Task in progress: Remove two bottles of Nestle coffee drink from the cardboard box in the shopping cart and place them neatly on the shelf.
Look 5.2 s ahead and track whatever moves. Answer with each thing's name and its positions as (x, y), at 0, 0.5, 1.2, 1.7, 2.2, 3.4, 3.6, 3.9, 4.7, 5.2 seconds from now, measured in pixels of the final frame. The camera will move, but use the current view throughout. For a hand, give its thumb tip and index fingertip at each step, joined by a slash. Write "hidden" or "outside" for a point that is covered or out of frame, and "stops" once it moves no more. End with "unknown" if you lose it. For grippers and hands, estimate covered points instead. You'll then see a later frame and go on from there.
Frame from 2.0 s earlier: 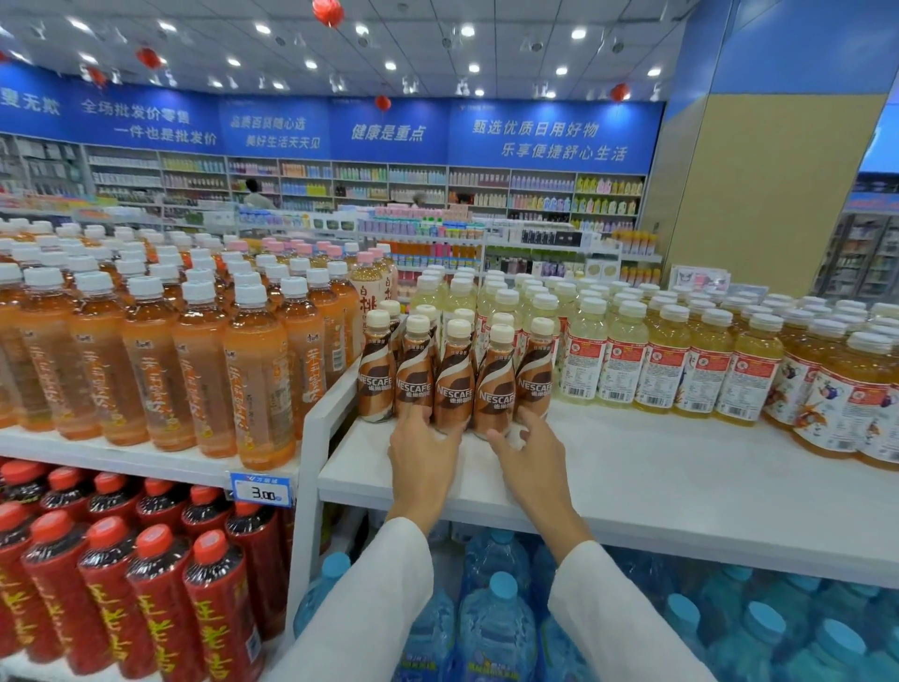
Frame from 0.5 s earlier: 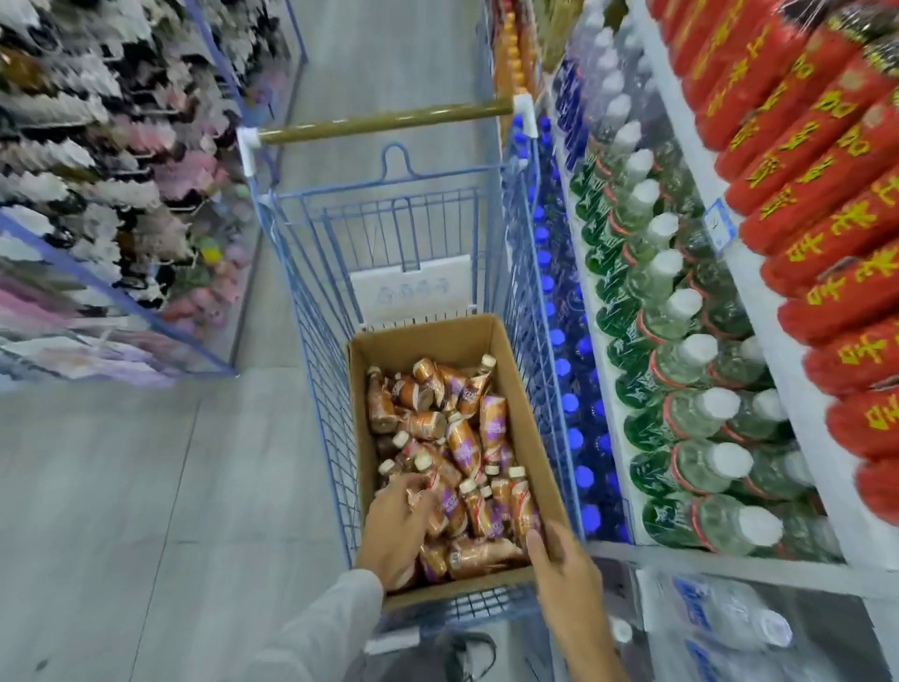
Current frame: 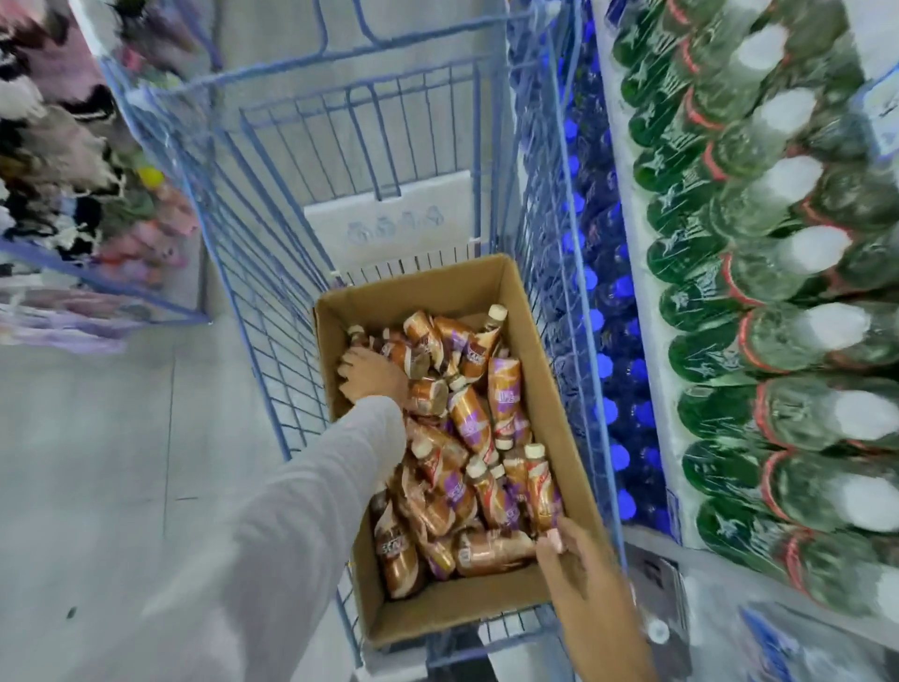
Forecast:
brown Nescafe coffee bottle: (361, 352) (370, 351) (293, 456) (264, 450) (612, 650) hidden hidden hidden hidden hidden
brown Nescafe coffee bottle: (403, 356) (403, 356) (384, 350) (398, 341) (683, 508) hidden hidden hidden hidden hidden
left hand: (383, 362)/(347, 353) (388, 372)/(359, 360) (326, 469)/(322, 438) (311, 469)/(292, 426) (563, 584)/(546, 472) unknown
right hand: (535, 538)/(546, 514) (511, 541)/(523, 516) (381, 353)/(388, 336) (390, 367)/(414, 329) (658, 618)/(749, 578) unknown

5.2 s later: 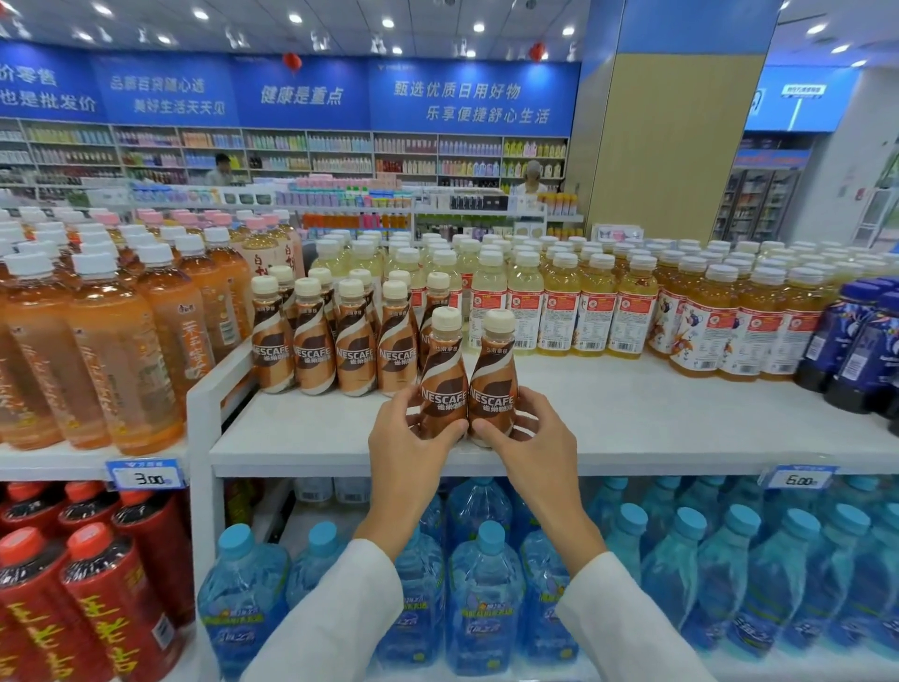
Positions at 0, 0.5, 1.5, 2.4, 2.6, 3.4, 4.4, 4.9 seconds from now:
brown Nescafe coffee bottle: (444, 380) (443, 377) (261, 358) (257, 354) (257, 354) (256, 355) (259, 375) (259, 375)
brown Nescafe coffee bottle: (493, 380) (492, 378) (436, 345) (436, 343) (437, 343) (437, 343) hidden hidden
left hand: (464, 419)/(425, 381) (467, 418)/(424, 382) (283, 399)/(242, 371) (282, 395)/(242, 373) (282, 394)/(245, 374) (277, 412)/(238, 388) outside outside
right hand: (472, 421)/(502, 390) (469, 421)/(498, 387) (422, 376)/(447, 351) (422, 376)/(448, 348) (422, 377)/(449, 349) (419, 378)/(452, 347) outside outside

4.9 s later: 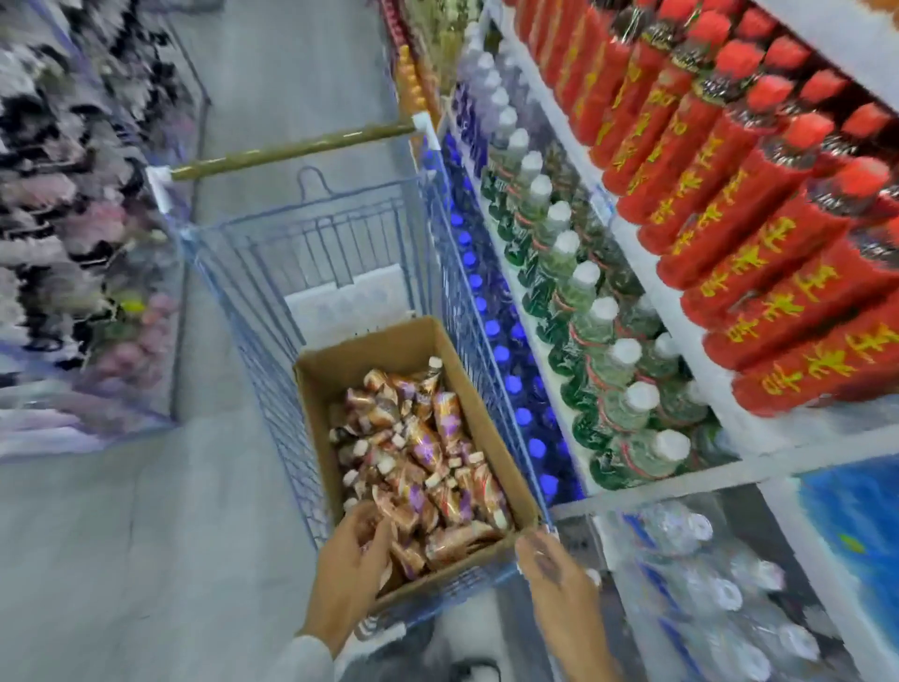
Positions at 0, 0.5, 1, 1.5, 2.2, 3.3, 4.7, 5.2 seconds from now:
brown Nescafe coffee bottle: (392, 509) (392, 509) (388, 494) (327, 514) (300, 510) (610, 482) hidden hidden
brown Nescafe coffee bottle: hidden (362, 437) (362, 437) (362, 437) (351, 492) outside hidden hidden
left hand: (390, 516)/(385, 504) (382, 479)/(362, 499) (411, 489)/(370, 501) (345, 514)/(329, 507) (319, 514)/(304, 498) (634, 524)/(624, 470) unknown
right hand: (512, 543)/(514, 535) (481, 517)/(485, 513) (476, 517)/(476, 510) (430, 489)/(431, 504) (360, 561)/(383, 530) (680, 562)/(672, 531) unknown

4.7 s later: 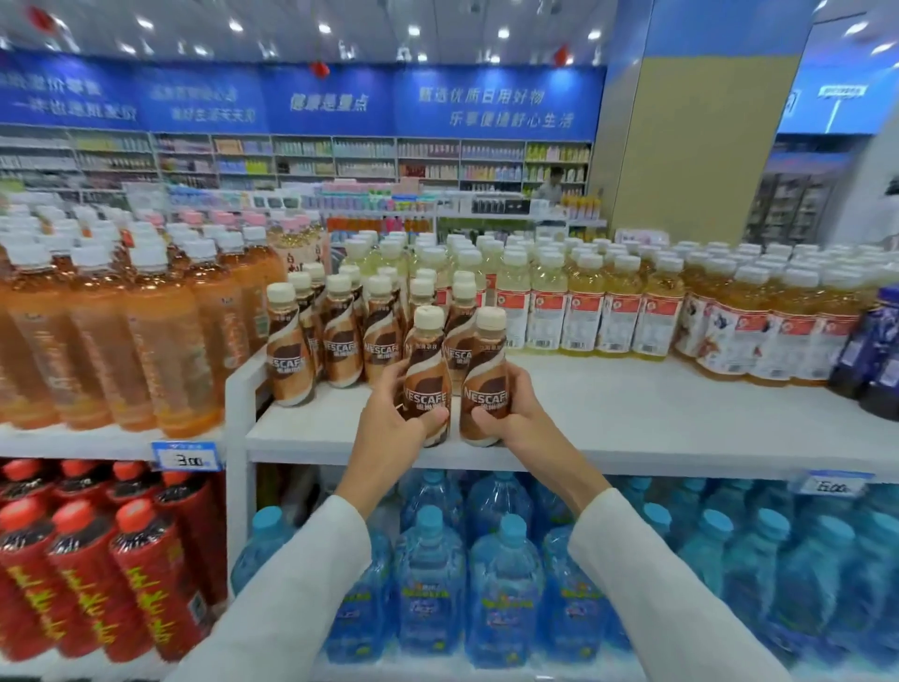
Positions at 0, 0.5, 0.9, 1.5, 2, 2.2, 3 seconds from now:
brown Nescafe coffee bottle: (426, 378) (427, 376) (363, 367) (330, 350) stops
brown Nescafe coffee bottle: (485, 380) (482, 375) (404, 361) (362, 345) stops
left hand: (446, 410)/(419, 361) (450, 422)/(412, 387) (380, 403)/(345, 375) (344, 386)/(315, 373) stops
right hand: (471, 416)/(490, 369) (465, 417)/(496, 380) (394, 402)/(422, 370) (361, 385)/(392, 355) (363, 383)/(393, 353) stops

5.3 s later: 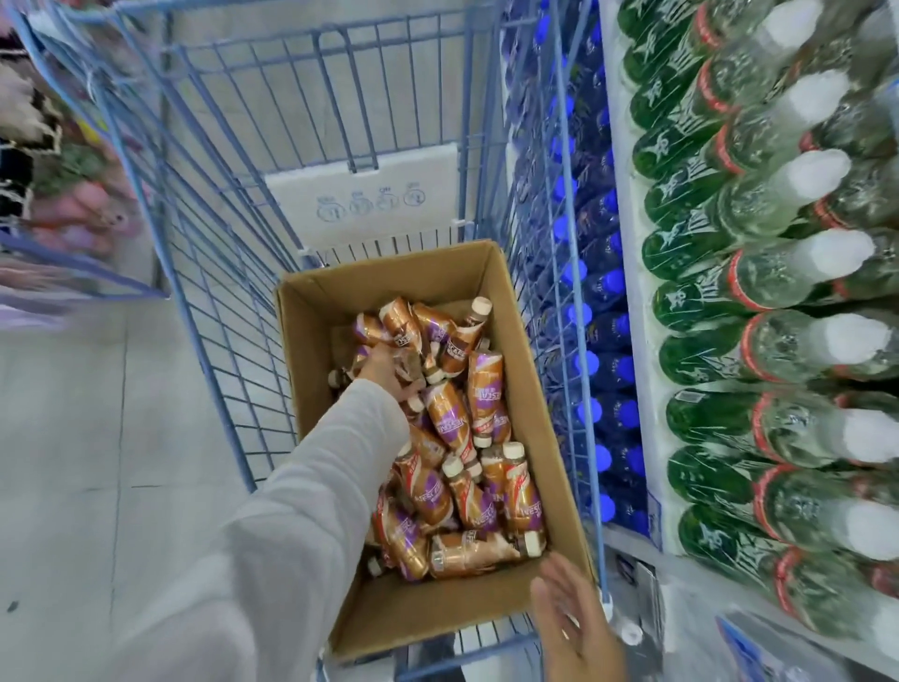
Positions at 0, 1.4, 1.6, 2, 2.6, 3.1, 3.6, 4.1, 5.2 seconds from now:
brown Nescafe coffee bottle: (393, 368) (281, 460) (287, 468) (319, 514) hidden hidden hidden hidden hidden
brown Nescafe coffee bottle: (465, 337) (442, 328) (443, 330) (483, 368) hidden hidden hidden hidden hidden
left hand: (413, 345)/(394, 356) (329, 511)/(303, 466) (332, 519)/(310, 469) (374, 542)/(352, 477) unknown
right hand: (521, 582)/(537, 548) (439, 339)/(460, 332) (436, 339)/(456, 330) (490, 359)/(502, 343) unknown

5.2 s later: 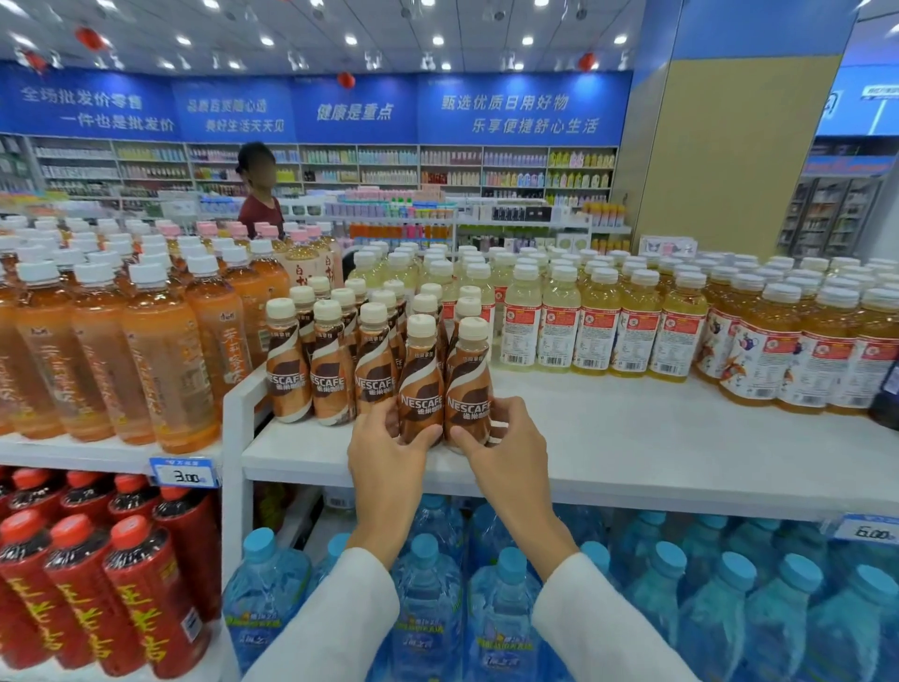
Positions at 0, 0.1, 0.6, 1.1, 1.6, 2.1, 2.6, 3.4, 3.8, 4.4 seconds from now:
left hand: (440, 423)/(404, 398) (437, 417)/(405, 399) (434, 411)/(404, 397) (432, 407)/(403, 394) (434, 409)/(402, 393) (370, 488)/(357, 473) outside outside outside outside
right hand: (451, 427)/(481, 406) (448, 420)/(477, 402) (449, 412)/(477, 395) (450, 410)/(477, 393) (449, 411)/(483, 387) (443, 498)/(451, 460) outside outside outside outside

